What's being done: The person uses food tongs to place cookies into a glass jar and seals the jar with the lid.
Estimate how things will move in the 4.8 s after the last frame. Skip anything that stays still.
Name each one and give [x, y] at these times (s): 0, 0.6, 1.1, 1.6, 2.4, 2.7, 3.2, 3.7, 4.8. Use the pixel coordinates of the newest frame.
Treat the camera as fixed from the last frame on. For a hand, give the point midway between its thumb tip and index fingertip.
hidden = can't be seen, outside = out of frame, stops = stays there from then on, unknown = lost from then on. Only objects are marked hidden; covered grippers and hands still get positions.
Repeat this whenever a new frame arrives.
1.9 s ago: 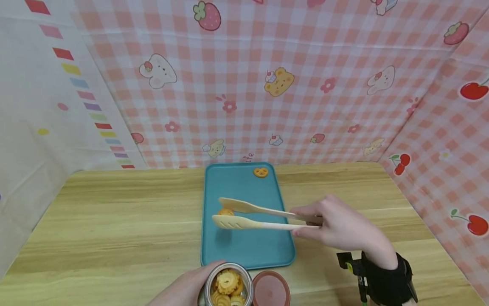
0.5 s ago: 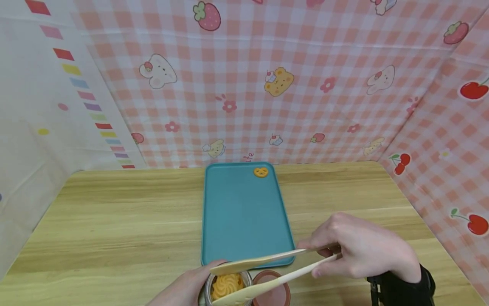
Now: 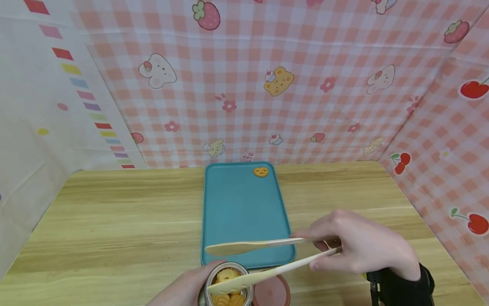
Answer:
wooden food tongs: [274, 257] [272, 209] [278, 191] [284, 183] [286, 185] [285, 185] [285, 187] [279, 188] [274, 218]
pretzel-shaped cookie: [261, 172] [261, 172] [261, 172] [261, 172] [261, 172] [261, 172] [262, 173] hidden [230, 214]
right hand: [296, 248] [287, 213] [287, 200] [290, 190] [289, 191] [289, 192] [290, 192] [289, 197] [291, 220]

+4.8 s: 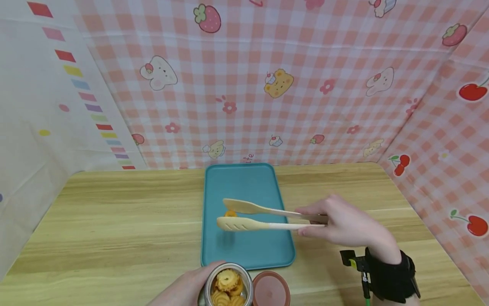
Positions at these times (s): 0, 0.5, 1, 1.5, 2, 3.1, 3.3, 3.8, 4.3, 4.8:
wooden food tongs: [274, 219] [278, 242] [278, 258] [276, 257] [273, 245] [293, 185] [303, 184] [310, 184] [308, 194] [302, 204]
pretzel-shaped cookie: [230, 215] [224, 253] [226, 275] [224, 300] stops
right hand: [291, 221] [300, 239] [304, 253] [301, 252] [292, 242] [301, 196] [310, 194] [317, 196] [313, 213] [304, 218]

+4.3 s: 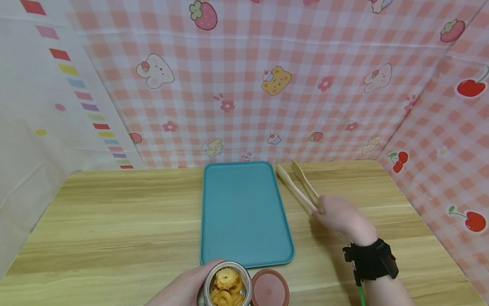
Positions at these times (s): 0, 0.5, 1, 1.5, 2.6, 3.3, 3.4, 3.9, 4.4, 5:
wooden food tongs: [306, 192] [300, 202] [297, 206] stops
round reddish-brown jar lid: [270, 289] [270, 289] [270, 289] [270, 289] [270, 289] [268, 294] [268, 294] [267, 299] [273, 273] [246, 267]
right hand: [311, 211] [302, 216] [295, 220] [292, 202] [252, 272] [248, 291] [248, 292] [253, 292] [257, 267] [233, 260]

